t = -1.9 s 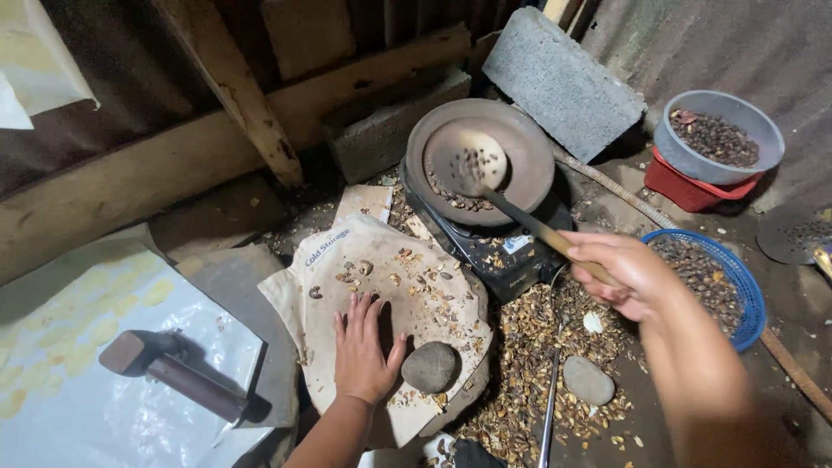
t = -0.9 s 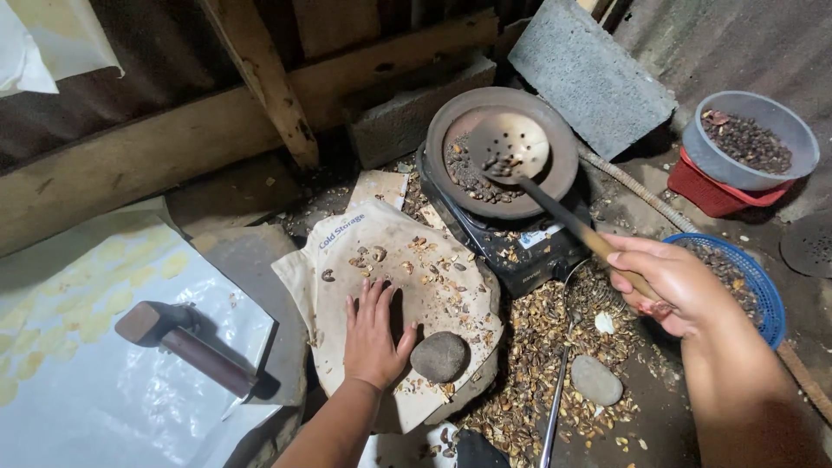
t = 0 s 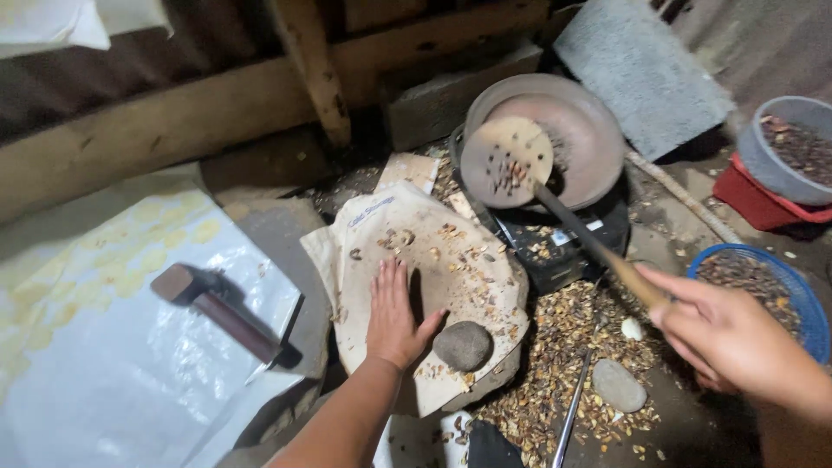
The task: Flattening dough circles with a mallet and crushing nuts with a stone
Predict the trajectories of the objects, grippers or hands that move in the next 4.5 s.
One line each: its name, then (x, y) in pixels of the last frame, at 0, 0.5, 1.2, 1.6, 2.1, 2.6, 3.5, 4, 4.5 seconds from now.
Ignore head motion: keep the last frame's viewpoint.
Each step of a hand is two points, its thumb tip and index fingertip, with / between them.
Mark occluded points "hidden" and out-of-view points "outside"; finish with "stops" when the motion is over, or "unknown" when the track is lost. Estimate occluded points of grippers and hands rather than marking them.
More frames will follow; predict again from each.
slotted ladle with wooden handle: (556, 208) (567, 166) (553, 169) stops
round dark grey stone: (463, 346) (463, 346) (465, 287) (450, 286) (417, 290) (437, 284) (420, 283) (400, 277) (423, 286)
left hand: (442, 311)/(401, 263) (430, 307)/(422, 291) (429, 304)/(422, 290) (407, 305)/(403, 294) (398, 307)/(392, 292) (408, 293)/(403, 292) (396, 299)/(391, 288) (388, 309)/(378, 289) (397, 296)/(390, 293)
right hand: (659, 314)/(640, 269) (617, 252)/(620, 218) (458, 297)/(458, 263) (439, 297)/(447, 274) (415, 304)/(417, 278) (430, 294)/(434, 268) (419, 301)/(421, 273) (396, 295)/(398, 268) (414, 298)/(418, 272)

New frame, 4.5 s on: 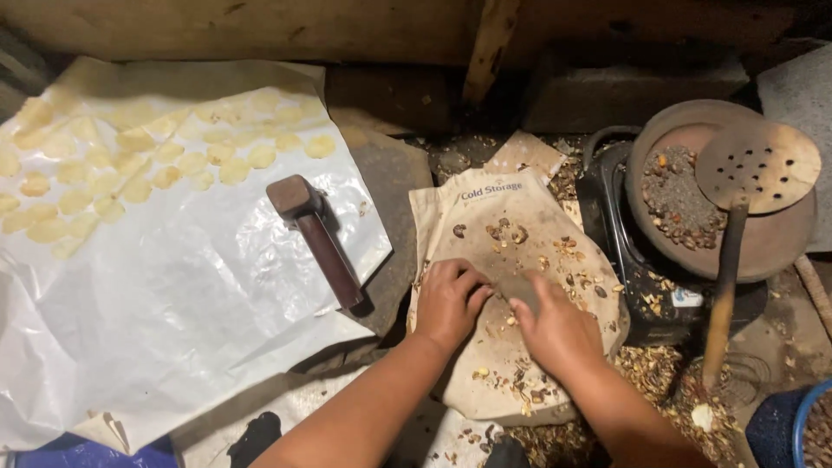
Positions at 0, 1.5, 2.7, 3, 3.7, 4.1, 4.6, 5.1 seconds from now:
round dark grey stone: (521, 291) (505, 277) (493, 272) (493, 271) (487, 272) (512, 272) (485, 264) (493, 269)
left hand: (486, 288)/(480, 281) (464, 292)/(469, 277) (470, 293)/(465, 275) (459, 296)/(454, 282) (447, 295)/(447, 287) (460, 279)/(464, 256) (458, 290)/(456, 258) (464, 297)/(466, 260)
right hand: (509, 301)/(519, 273) (501, 289)/(511, 262) (488, 292)/(496, 260) (487, 288)/(497, 259) (482, 283)/(491, 254) (500, 292)/(514, 260) (481, 284)/(484, 253) (484, 283)/(489, 255)

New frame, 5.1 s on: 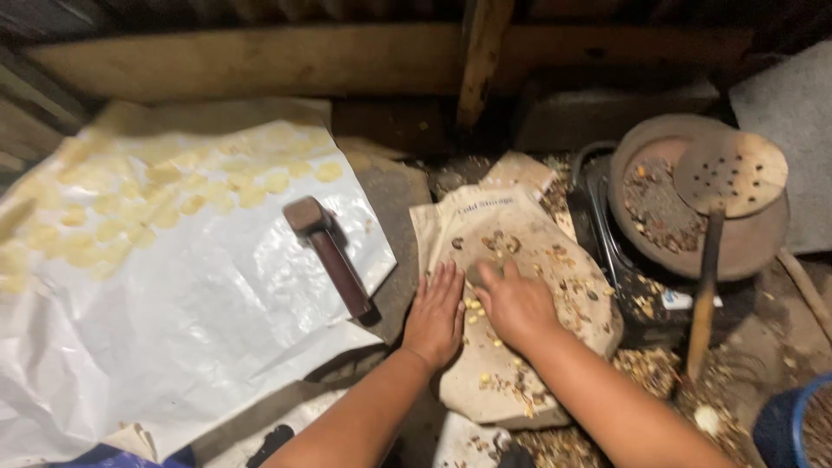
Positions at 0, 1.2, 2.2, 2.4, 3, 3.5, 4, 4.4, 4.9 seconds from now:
round dark grey stone: (486, 274) (544, 279) stops
brown mallet: (328, 252) (328, 252) (328, 252) (328, 252) (328, 252) (328, 252) (328, 252) (328, 252) (368, 213)
handful of yellow nut kernels: (472, 309) (472, 309) (516, 301) (504, 351) (507, 324) (443, 316) (443, 300) hidden hidden
left hand: (461, 301)/(462, 268) (465, 288)/(464, 291) (451, 301)/(457, 305) (471, 310)/(469, 295) (453, 300)/(464, 300) (440, 289)/(459, 294) (441, 271)/(448, 275) (248, 144)/(259, 159) (313, 201)/(314, 200)
right hand: (479, 287)/(483, 263) (518, 354)/(516, 351) (514, 312)/(508, 293) (497, 359)/(488, 352) (497, 334)/(493, 325) (477, 294)/(474, 290) (469, 300)/(470, 279) (327, 258)/(351, 233) (361, 212)/(393, 214)

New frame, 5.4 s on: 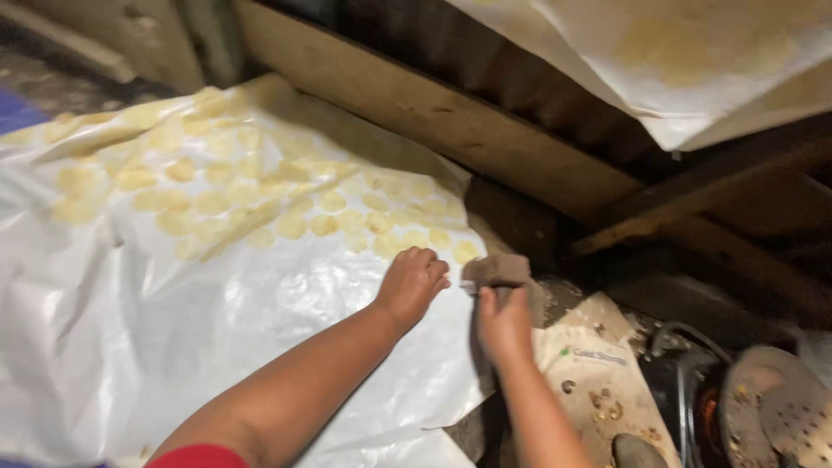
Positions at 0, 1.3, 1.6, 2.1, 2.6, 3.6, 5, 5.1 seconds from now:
brown mallet: (499, 292) (554, 245) (464, 262) (604, 199) (469, 263) (436, 269) (478, 243) (510, 210)
left hand: (447, 277)/(444, 266) (443, 263)/(438, 258) (417, 266)/(419, 263) (437, 263)/(439, 243) (387, 274)/(384, 247) (376, 275)/(383, 271) stops
right hand: (484, 285)/(510, 290) (537, 243)/(555, 258) (460, 262)/(495, 258) (581, 212)/(592, 205) (447, 264)/(475, 269) (426, 276)/(450, 282) (447, 245)/(464, 257) (471, 235)/(471, 239)

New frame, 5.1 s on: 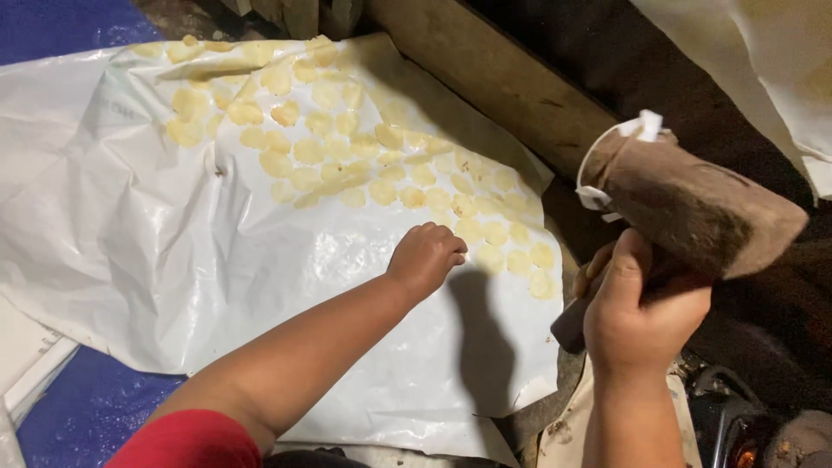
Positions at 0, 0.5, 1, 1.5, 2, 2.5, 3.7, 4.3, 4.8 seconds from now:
brown mallet: (657, 234) (530, 256) (479, 274) (604, 204) (492, 247) (448, 254) (473, 373) stops
white plastic sheet with dough circles: (306, 241) (306, 241) (306, 241) (306, 241) (306, 241) (297, 247) (462, 245) stops
left hand: (458, 263)/(457, 258) (435, 256)/(446, 246) (417, 256)/(415, 256) (427, 248)/(442, 226) (407, 263)/(418, 261) (399, 221)/(401, 194) (389, 270)/(418, 226) outside/(629, 438) outside
right hand: (607, 249)/(605, 253) (509, 256)/(526, 273) (469, 279)/(498, 279) (550, 221)/(563, 213) (471, 252)/(492, 265) (441, 266)/(467, 265) outside outside outside

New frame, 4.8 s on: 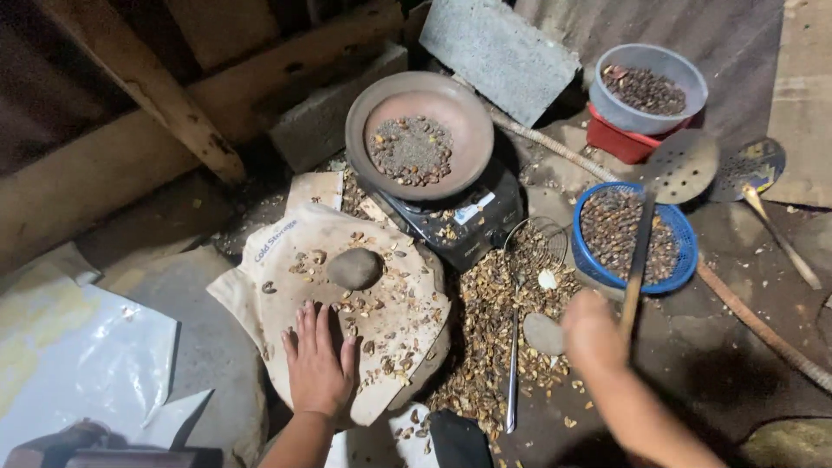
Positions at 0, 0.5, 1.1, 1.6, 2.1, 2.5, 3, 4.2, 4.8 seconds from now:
round dark grey stone: (354, 269) (354, 269) (354, 269) (354, 269) (354, 269) (354, 269) (354, 269) (345, 315) (339, 297)
wire skimmer with metal handle: (515, 325) (527, 298) (502, 170) (458, 171) (455, 179) (449, 180) (422, 250) (399, 190) (399, 190)
left hand: (353, 340)/(321, 308) (350, 340)/(323, 312) (347, 342)/(321, 314) (340, 338)/(302, 314) (406, 384)/(399, 340) (389, 341)/(395, 333) (352, 313)/(297, 288) (321, 324)/(316, 311) (333, 326)/(315, 311)
right hand: (579, 310)/(581, 302) (520, 354)/(512, 353) (531, 252)/(532, 211) (504, 228)/(496, 204) (508, 231)/(498, 210) (514, 239)/(503, 211) (522, 310)/(499, 274) (332, 334)/(325, 305) (335, 318)/(333, 289)

